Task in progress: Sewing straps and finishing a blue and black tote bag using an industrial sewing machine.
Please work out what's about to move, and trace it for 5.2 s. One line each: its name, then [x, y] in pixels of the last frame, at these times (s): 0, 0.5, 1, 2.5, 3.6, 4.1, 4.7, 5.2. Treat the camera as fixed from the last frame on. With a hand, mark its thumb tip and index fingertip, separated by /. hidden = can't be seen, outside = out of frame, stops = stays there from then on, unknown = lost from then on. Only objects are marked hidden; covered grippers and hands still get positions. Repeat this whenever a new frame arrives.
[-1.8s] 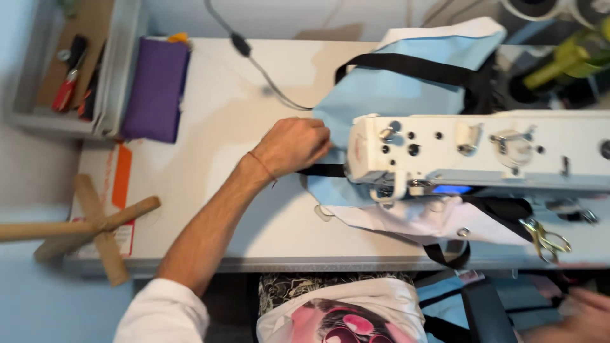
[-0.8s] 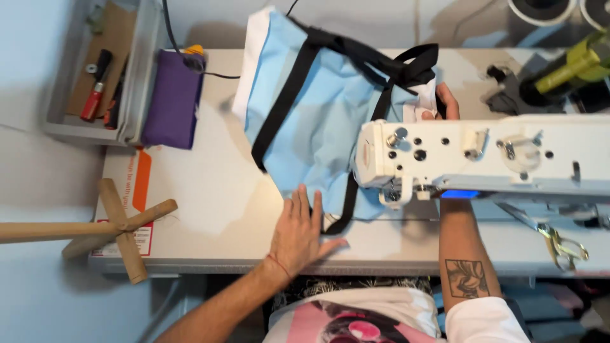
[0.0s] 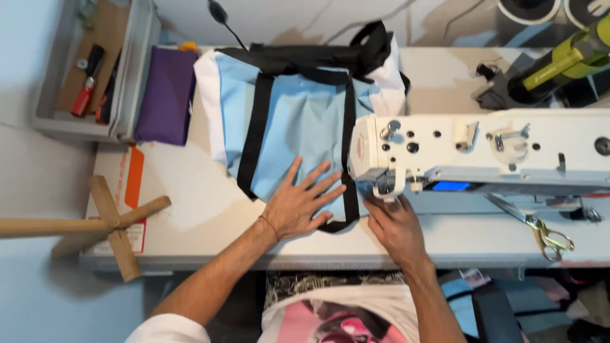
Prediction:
light blue tote bag with black straps: [300, 124] [305, 114] [297, 111] [300, 117] [296, 111] [293, 108] [297, 99] [297, 95]
left hand: [331, 212]/[345, 184] [332, 197]/[336, 171] [333, 199]/[339, 166] [336, 239]/[329, 225] [345, 206]/[343, 179] [342, 201]/[341, 172] [347, 193]/[344, 160] [350, 191]/[346, 154]
right hand: [369, 217]/[366, 197] [359, 215]/[358, 206] [359, 215]/[345, 193] [361, 233]/[359, 216] [360, 241]/[349, 220] stops

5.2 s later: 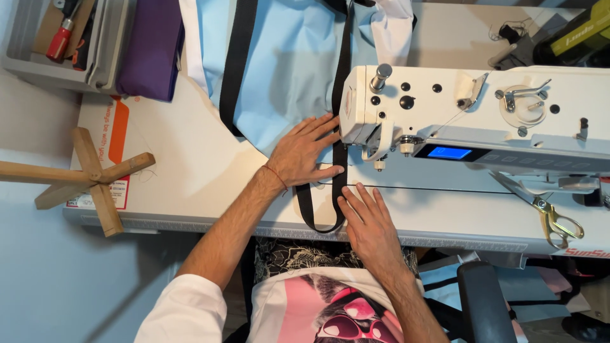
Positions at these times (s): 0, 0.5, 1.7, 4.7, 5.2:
light blue tote bag with black straps: [289, 62] [288, 59] [289, 56] [292, 47] [264, 42]
left hand: [342, 170]/[341, 130] [341, 166]/[339, 126] [341, 161]/[342, 120] [341, 163]/[342, 127] [322, 165]/[327, 123]
right hand: [350, 224]/[341, 198] [449, 226]/[450, 205] [513, 219]/[526, 197] unknown

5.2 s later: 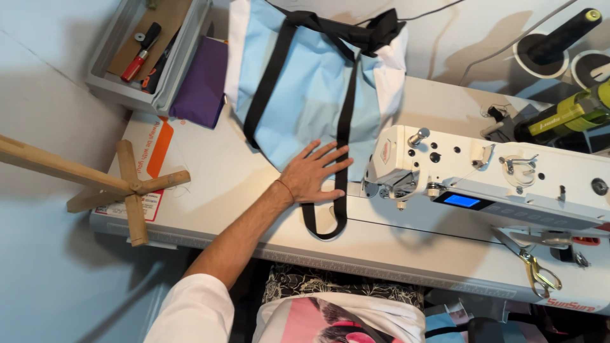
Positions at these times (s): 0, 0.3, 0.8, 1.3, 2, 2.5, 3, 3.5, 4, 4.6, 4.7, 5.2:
light blue tote bag with black straps: [310, 88] [273, 89] [259, 78] [256, 75] [265, 79] [271, 83] [266, 77] [270, 78] [270, 79] [270, 86] stops
gold-handled scissors: [529, 259] [529, 259] [519, 254] [513, 267] [357, 252] [345, 194] [340, 183] [330, 225] [340, 269] [342, 256] [348, 245] [372, 275]
left hand: [342, 196]/[351, 160] [329, 184]/[333, 147] [312, 177]/[326, 152] [316, 184]/[308, 157] [332, 173]/[327, 166] [337, 171]/[334, 171] [343, 167]/[338, 162] [338, 189]/[344, 184] [316, 165]/[319, 159] [324, 166]/[316, 165] [318, 159]/[311, 160] [234, 255]/[241, 255]

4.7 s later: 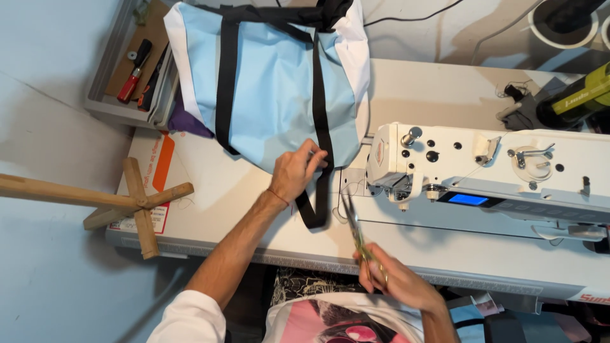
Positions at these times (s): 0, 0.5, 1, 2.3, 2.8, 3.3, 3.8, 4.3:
light blue tote bag with black straps: [272, 86] [270, 88] [270, 88] [265, 112] [269, 178] [255, 179] [247, 195] [255, 266]
gold-handled scissors: [360, 244] [388, 272] [472, 224] stops
left hand: [325, 155]/[317, 157] [246, 258]/[253, 258] [323, 189]/[327, 163] [253, 174]/[256, 177] [300, 337]/[301, 321] [243, 132]/[230, 118] [206, 177]/[170, 183] [192, 313]/[148, 320]
right hand: [369, 255]/[354, 259] [407, 300]/[396, 290] [466, 253]/[486, 232] [300, 258]/[295, 237] [330, 229]/[318, 221] [310, 248]/[296, 238] [319, 251]/[305, 240] [350, 291]/[341, 268]

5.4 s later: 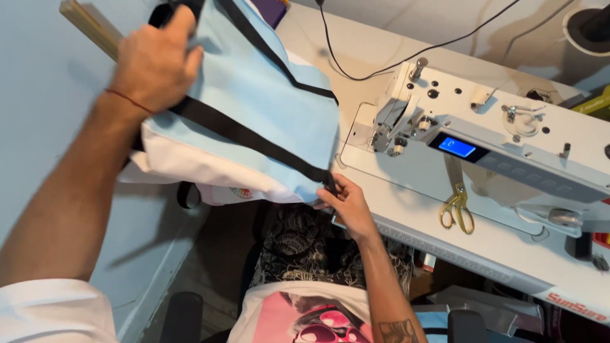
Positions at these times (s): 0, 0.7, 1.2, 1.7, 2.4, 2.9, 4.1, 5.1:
light blue tote bag with black straps: [238, 110] [251, 103] [233, 99] [239, 104] [243, 100] [244, 99] [242, 94] [248, 88]
left hand: [198, 55]/[182, 34] [228, 44]/[216, 30] [216, 36]/[205, 18] [217, 43]/[210, 25] [221, 46]/[212, 30] [223, 47]/[216, 32] [218, 45]/[209, 28] [227, 46]/[220, 28]
right hand: [317, 196]/[319, 180] [405, 238]/[419, 223] [333, 184]/[349, 166] [378, 183]/[365, 163] [343, 169]/[366, 145] [343, 170]/[365, 151] [366, 182]/[377, 177] [407, 175]/[407, 177]

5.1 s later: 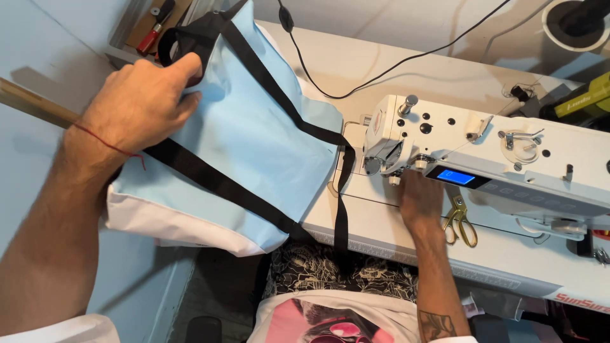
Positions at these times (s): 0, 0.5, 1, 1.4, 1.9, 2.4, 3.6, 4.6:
light blue tote bag with black straps: [229, 138] [230, 146] [234, 151] [269, 139] [280, 115] [281, 121] [290, 118] [299, 118]
left hand: [198, 99]/[187, 82] [197, 100]/[184, 85] [205, 103]/[195, 88] [241, 88]/[239, 73] [248, 54]/[249, 40] [252, 55]/[250, 33] [337, 205]/[358, 156] [349, 202]/[364, 144]
right hand: [404, 185]/[404, 186] [348, 236]/[346, 219] [386, 191]/[388, 174] [408, 159]/[412, 150] [323, 220]/[335, 206] [333, 208]/[323, 203] [370, 218]/[374, 192] [348, 205]/[364, 180]

